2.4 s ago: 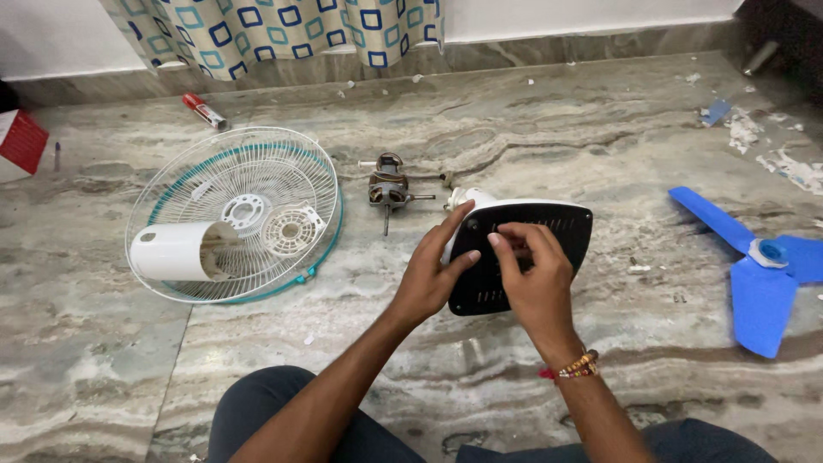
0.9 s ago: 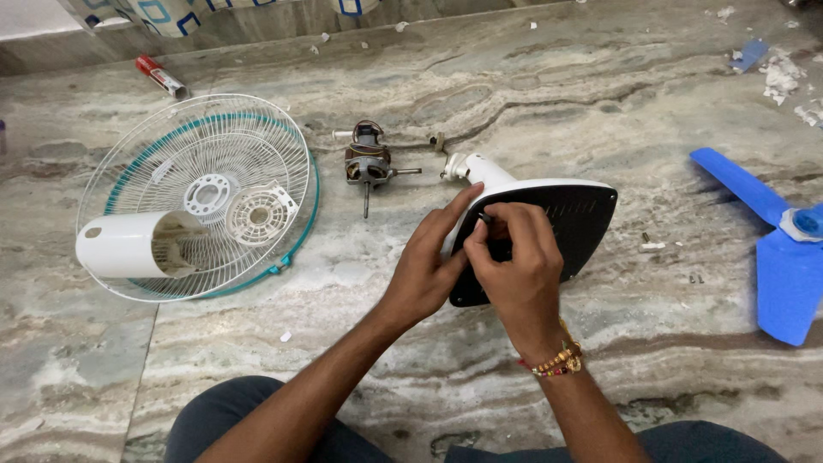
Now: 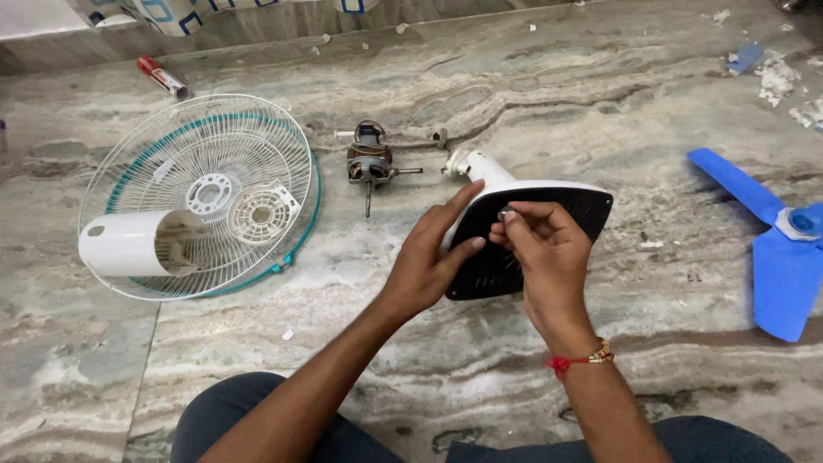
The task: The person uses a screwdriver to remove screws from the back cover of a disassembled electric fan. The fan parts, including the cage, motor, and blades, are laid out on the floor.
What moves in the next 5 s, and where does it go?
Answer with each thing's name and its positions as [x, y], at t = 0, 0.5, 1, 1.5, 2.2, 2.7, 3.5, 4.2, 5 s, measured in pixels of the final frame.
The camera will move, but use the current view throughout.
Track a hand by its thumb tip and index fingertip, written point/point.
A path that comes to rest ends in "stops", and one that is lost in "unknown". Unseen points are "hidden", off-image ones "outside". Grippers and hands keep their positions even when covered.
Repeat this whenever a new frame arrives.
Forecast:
white fan base with black bottom cover: [525, 231] [496, 228] [499, 232] [493, 223] stops
small black rubber foot: [505, 213] [542, 244] [576, 268] [523, 276] hidden hidden [512, 271] [498, 255] [495, 254]
small metal screw: [503, 213] [538, 244] [570, 268] hidden hidden hidden hidden [503, 266] [645, 251]
left hand: [481, 245]/[479, 182] [445, 244]/[427, 188] [455, 258]/[438, 207] [514, 284]/[522, 269] [506, 280]/[520, 260] [502, 282]/[519, 263] [506, 279]/[517, 261] [489, 252]/[499, 250] [485, 250]/[498, 252]
right hand: [512, 216]/[511, 207] [551, 246]/[542, 234] [585, 271]/[573, 260] [538, 276]/[522, 269] [531, 275]/[518, 261] [528, 278]/[517, 265] [523, 275]/[517, 264] [513, 275]/[511, 263] [652, 257]/[653, 251]

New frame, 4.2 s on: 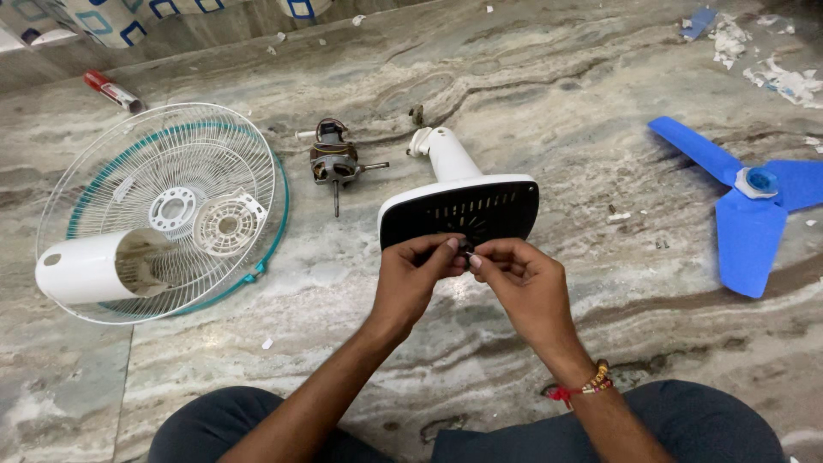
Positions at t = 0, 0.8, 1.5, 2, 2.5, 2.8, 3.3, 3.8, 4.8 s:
small black rubber foot: [463, 244] [458, 244] [462, 239] [461, 240] [464, 247] [471, 245] [484, 242] [595, 206] [593, 235]
small metal screw: [468, 255] [608, 226] hidden hidden hidden hidden hidden hidden hidden
left hand: [453, 241]/[463, 239] [448, 240]/[462, 241] [453, 237]/[460, 246] [453, 239]/[460, 243] [455, 248]/[467, 241] [458, 252]/[467, 244] [466, 256]/[463, 236] [408, 212]/[400, 184] [415, 218]/[404, 189]
right hand: [478, 262]/[476, 251] [616, 231]/[617, 225] [599, 249]/[606, 249] [604, 248]/[606, 254] [545, 229]/[542, 219] [468, 274]/[463, 246] [493, 253]/[493, 232] [594, 216]/[599, 198] [589, 240]/[592, 227]

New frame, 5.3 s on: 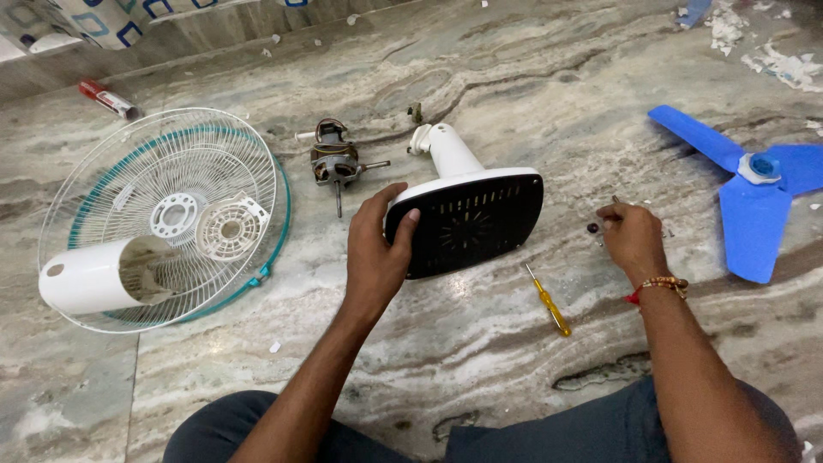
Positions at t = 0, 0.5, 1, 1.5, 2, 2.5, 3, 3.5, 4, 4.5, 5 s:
white fan base with black bottom cover: [464, 211] [463, 214] [464, 219] [469, 219] [467, 221] [465, 221] [462, 219] [467, 219] [471, 228] [469, 236] [475, 236]
yellow screwdriver: [549, 301] [549, 301] [549, 301] [549, 292] [575, 248] [572, 235] [533, 229] [533, 233] [554, 225] [550, 223] [481, 226]
left hand: [414, 212]/[403, 186] [399, 204]/[403, 186] [394, 224]/[392, 181] [396, 229]/[388, 199] [405, 219]/[393, 201] [404, 228]/[394, 218] [419, 234]/[416, 190] [447, 248]/[445, 188] [437, 229]/[410, 183] [437, 233]/[425, 175] [441, 233]/[427, 171]
right hand: [605, 222]/[600, 211] [618, 200]/[617, 192] [577, 236]/[577, 225] [547, 297]/[553, 285] [567, 244]/[570, 247] [541, 223]/[564, 200] [504, 223]/[524, 192] [500, 229]/[522, 198] [507, 213]/[531, 185] [526, 216]/[548, 174] [469, 238]/[481, 197]

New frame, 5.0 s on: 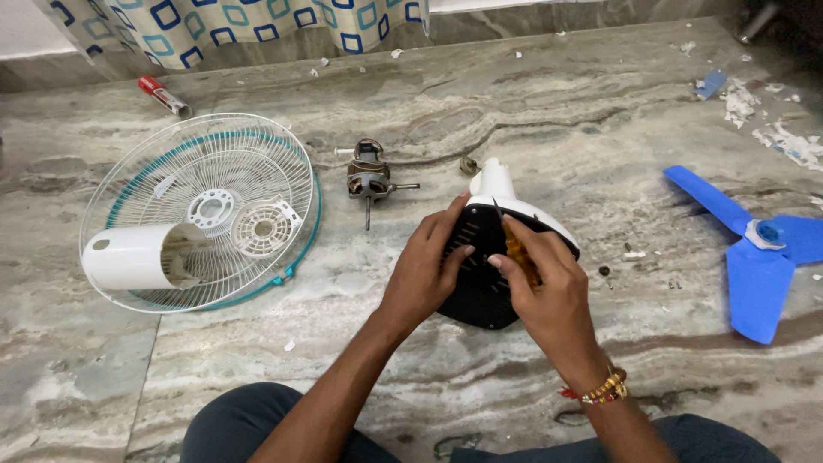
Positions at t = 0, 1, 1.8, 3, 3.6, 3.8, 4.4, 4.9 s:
right hand: [498, 257]/[513, 221] [521, 258]/[530, 240] [519, 257]/[529, 237] [508, 262]/[519, 240] [529, 270]/[510, 244] [519, 267]/[515, 246] [514, 260]/[531, 241] [528, 264]/[530, 248]

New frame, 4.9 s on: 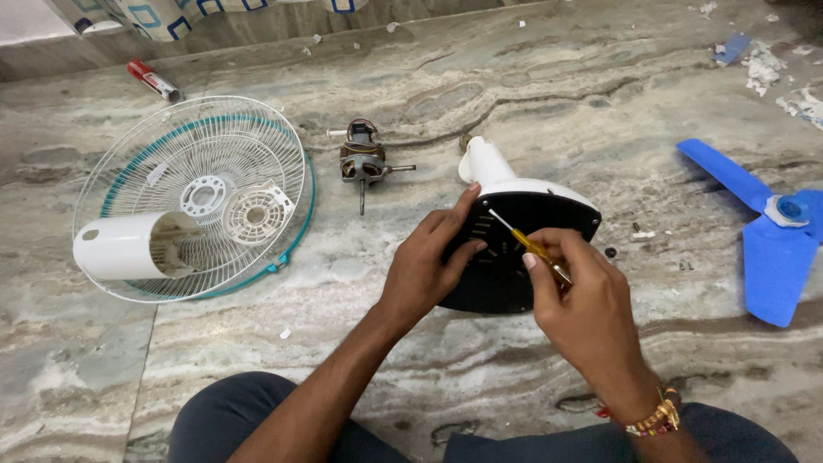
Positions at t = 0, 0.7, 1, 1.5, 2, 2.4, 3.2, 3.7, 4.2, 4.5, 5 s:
yellow screwdriver: [530, 246] [515, 254] [514, 255] [514, 253] [518, 245] [517, 241] [520, 252] [502, 253] [507, 242] [514, 245] [524, 250]
right hand: [531, 255]/[534, 238] [529, 246]/[497, 256] [529, 245]/[496, 255] [529, 244]/[495, 251] [512, 249]/[515, 236] [523, 249]/[512, 253] [534, 243]/[501, 252] [517, 250]/[485, 254] [504, 253]/[511, 242] [512, 254]/[517, 245] [536, 240]/[506, 255]

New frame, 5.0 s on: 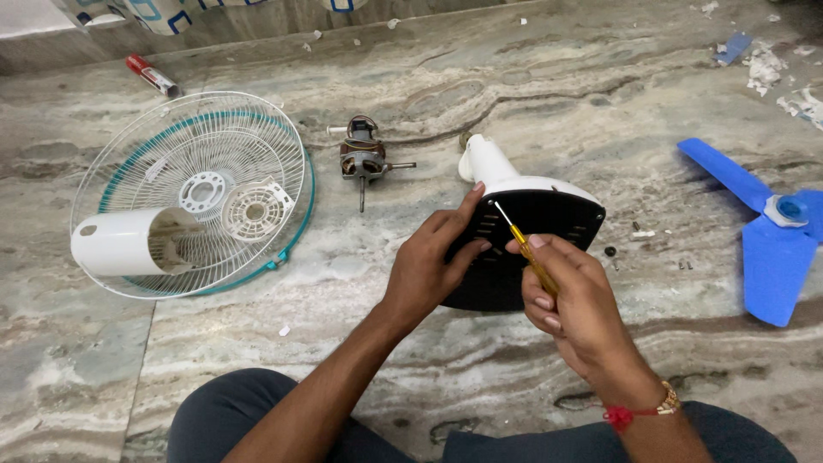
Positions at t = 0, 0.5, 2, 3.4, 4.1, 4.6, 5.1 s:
yellow screwdriver: [527, 250] [524, 251] [516, 239] [522, 242] [518, 242] [513, 238] [519, 245]
right hand: [540, 239]/[509, 254] [537, 240]/[506, 253] [518, 244]/[505, 246] [535, 241]/[510, 255] [530, 242]/[505, 254] [517, 243]/[507, 244] [513, 251]/[521, 238]

